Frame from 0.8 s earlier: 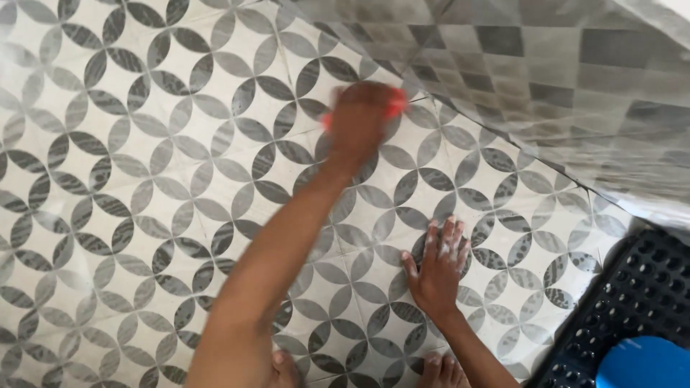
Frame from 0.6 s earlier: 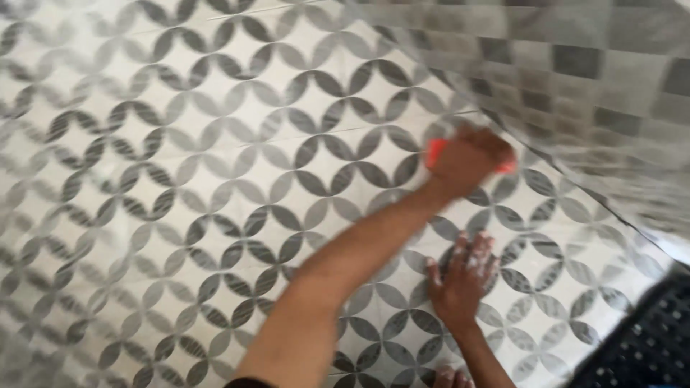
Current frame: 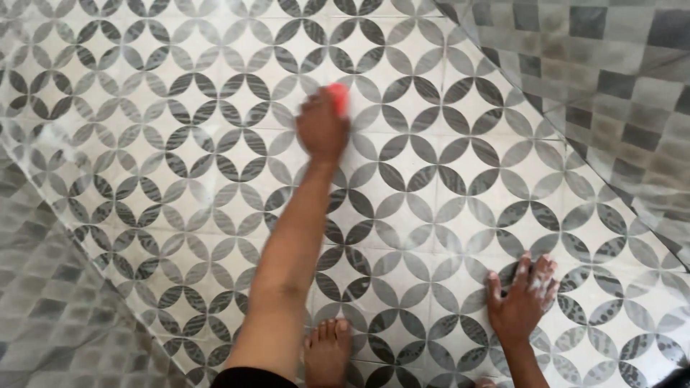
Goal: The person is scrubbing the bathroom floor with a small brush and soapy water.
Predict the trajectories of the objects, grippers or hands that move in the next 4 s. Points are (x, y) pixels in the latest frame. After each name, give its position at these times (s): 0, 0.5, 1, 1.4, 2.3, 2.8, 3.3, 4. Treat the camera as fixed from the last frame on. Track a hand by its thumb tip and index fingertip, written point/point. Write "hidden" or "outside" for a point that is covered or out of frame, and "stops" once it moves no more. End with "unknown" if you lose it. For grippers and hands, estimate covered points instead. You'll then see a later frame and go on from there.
small red-orange scrub brush: (332, 111) (172, 169) (295, 133) (325, 156) (312, 135) (363, 173) (365, 163) (368, 139)
left hand: (337, 113)/(322, 92) (189, 160)/(155, 162) (305, 129)/(288, 113) (340, 158)/(331, 138) (323, 129)/(310, 116) (374, 172)/(360, 160) (380, 160)/(368, 145) (375, 126)/(370, 121)
right hand: (490, 273)/(526, 254) (497, 282)/(527, 265) (479, 280)/(517, 266) (456, 276)/(489, 245) (405, 300)/(429, 262) (408, 306)/(445, 251) (405, 317)/(444, 255) (404, 320)/(442, 258)

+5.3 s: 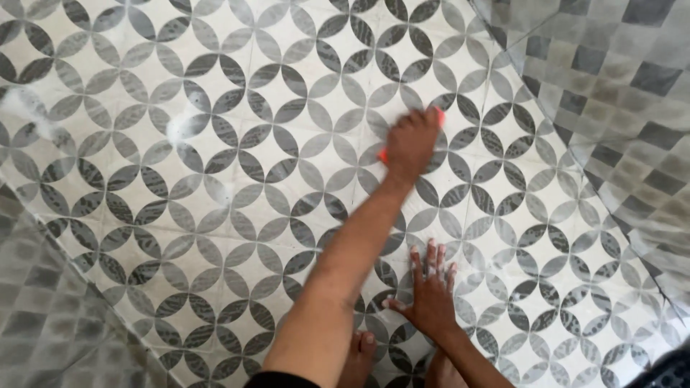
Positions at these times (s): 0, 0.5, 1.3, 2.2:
small red-orange scrub brush: (412, 136) (247, 95) (128, 206) (138, 252)
left hand: (423, 123)/(422, 116) (255, 92)/(232, 81) (142, 193)/(105, 197) (157, 242)/(124, 248)
right hand: (386, 303)/(419, 246) (388, 301)/(419, 247) (384, 302)/(410, 250) (387, 307)/(406, 256)

